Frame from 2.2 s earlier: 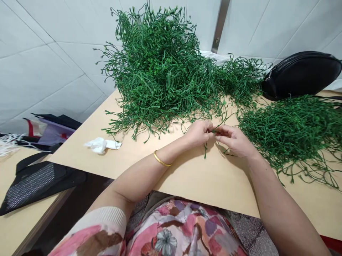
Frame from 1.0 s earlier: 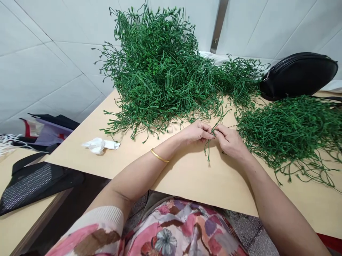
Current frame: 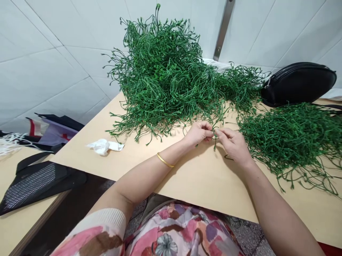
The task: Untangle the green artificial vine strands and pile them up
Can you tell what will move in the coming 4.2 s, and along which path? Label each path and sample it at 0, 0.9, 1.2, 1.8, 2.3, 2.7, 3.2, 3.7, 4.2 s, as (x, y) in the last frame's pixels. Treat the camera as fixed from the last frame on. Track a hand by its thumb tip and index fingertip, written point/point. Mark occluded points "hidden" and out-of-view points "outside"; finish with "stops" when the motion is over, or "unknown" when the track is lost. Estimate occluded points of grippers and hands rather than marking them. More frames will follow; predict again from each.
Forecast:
thin green vine stem: (214, 135) (213, 140) (211, 139) (212, 139) (208, 127) (211, 139) (211, 133) (210, 140) (225, 135)
left hand: (216, 135)/(211, 132) (219, 134)/(213, 134) (215, 131)/(211, 131) (220, 130)/(213, 138) (214, 117)/(208, 126) (217, 126)/(214, 131) (213, 127)/(207, 128) (213, 126)/(212, 131) (229, 142)/(220, 147)
right hand: (218, 131)/(216, 136) (216, 140)/(217, 140) (214, 139)/(211, 137) (217, 136)/(218, 142) (249, 118)/(248, 127) (208, 138)/(213, 134) (213, 138)/(211, 140) (209, 147)/(212, 155) (258, 136)/(262, 136)

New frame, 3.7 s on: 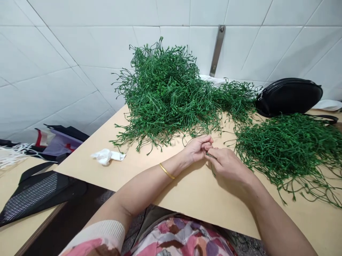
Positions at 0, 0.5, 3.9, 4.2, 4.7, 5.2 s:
thin green vine stem: (207, 149) (221, 145) (211, 147) (210, 146) (229, 145) (217, 152)
left hand: (211, 136)/(210, 141) (226, 152)/(218, 156) unknown
right hand: (207, 156)/(210, 165) (254, 145)/(258, 145) (239, 131)/(232, 129) (215, 133)/(213, 137) (238, 128)/(237, 131) (216, 131)/(219, 135)

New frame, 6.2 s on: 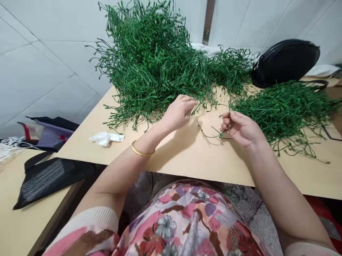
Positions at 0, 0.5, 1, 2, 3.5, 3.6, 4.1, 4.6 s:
thin green vine stem: (216, 133) (234, 149) hidden hidden hidden hidden hidden hidden
bushy green vine sprig: hidden hidden hidden hidden (204, 105) (205, 109) (199, 113) (199, 113)
small forked green vine strand: hidden hidden hidden hidden (177, 117) (177, 117) (177, 117) (175, 144)
left hand: (192, 107)/(199, 108) (195, 138)/(200, 136) (196, 133)/(194, 139) (195, 93)/(197, 106) (181, 97)/(185, 88) (176, 93)/(182, 87) (175, 87)/(179, 84) (181, 100)/(187, 94)
right hand: (228, 113)/(226, 117) (255, 129)/(252, 133) (278, 197)/(270, 191) (200, 107)/(200, 104) (209, 107)/(218, 114) (214, 110)/(222, 119) (212, 129)/(214, 118) (178, 149)/(177, 149)

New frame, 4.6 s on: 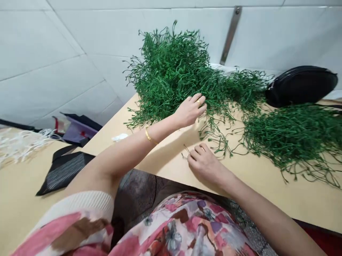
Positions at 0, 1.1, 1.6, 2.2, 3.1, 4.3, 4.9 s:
bushy green vine sprig: (220, 135) (219, 128) (223, 124) (275, 99) (271, 117) (235, 130) (204, 120)
left hand: (200, 111)/(206, 106) (205, 104)/(208, 100) (207, 105)/(205, 101) (201, 109)/(203, 101) (221, 110)/(222, 111) unknown
right hand: (193, 158)/(191, 158) (216, 115)/(214, 118) (222, 109)/(222, 115) (309, 72)/(304, 73) (306, 93)/(298, 96) (229, 121)/(227, 125) (244, 160)/(234, 153)

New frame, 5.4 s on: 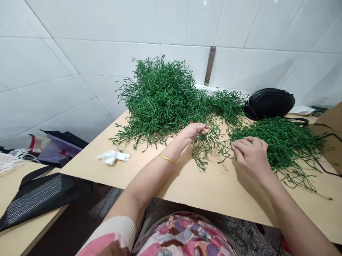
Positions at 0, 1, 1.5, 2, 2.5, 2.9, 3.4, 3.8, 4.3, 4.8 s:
bushy green vine sprig: (206, 142) (196, 143) (195, 142) (199, 141) (200, 143) (201, 141) (205, 143) (200, 143) (203, 146) (203, 146)
left hand: (207, 125)/(207, 128) (204, 124)/(202, 131) (200, 129)/(190, 133) (205, 126)/(201, 130) (200, 135)/(201, 138) (199, 134)/(203, 136) (196, 134)/(196, 136) (202, 127)/(199, 135) (201, 140)/(205, 137) (202, 140)/(205, 143)
right hand: (234, 148)/(230, 150) (209, 136)/(208, 128) (210, 137)/(207, 136) (208, 137)/(209, 137) (210, 137)/(209, 138) (207, 140)/(204, 141) (209, 139)/(204, 135) (206, 139)/(200, 137) (205, 141)/(203, 140) (207, 139)/(205, 141)

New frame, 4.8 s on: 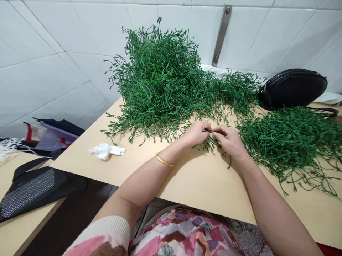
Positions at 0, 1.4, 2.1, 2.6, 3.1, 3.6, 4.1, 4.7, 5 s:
bushy green vine sprig: (208, 140) (212, 138) (212, 141) (205, 142) (209, 135) (215, 137) (211, 140) (212, 141) (212, 144)
left hand: (208, 133)/(211, 136) (210, 132)/(210, 136) (209, 132)/(209, 134) (214, 130)/(209, 133) (209, 119)/(205, 122) (215, 129)/(213, 136) (215, 130)/(214, 136) (209, 134)/(211, 136) (211, 136)/(213, 140)
right hand: (214, 133)/(212, 134) (215, 132)/(216, 135) (211, 130)/(214, 135) (216, 131)/(219, 137) (237, 119)/(234, 128) (220, 125)/(219, 127) (213, 134)/(210, 128) (215, 134)/(213, 138) (216, 138)/(213, 142)

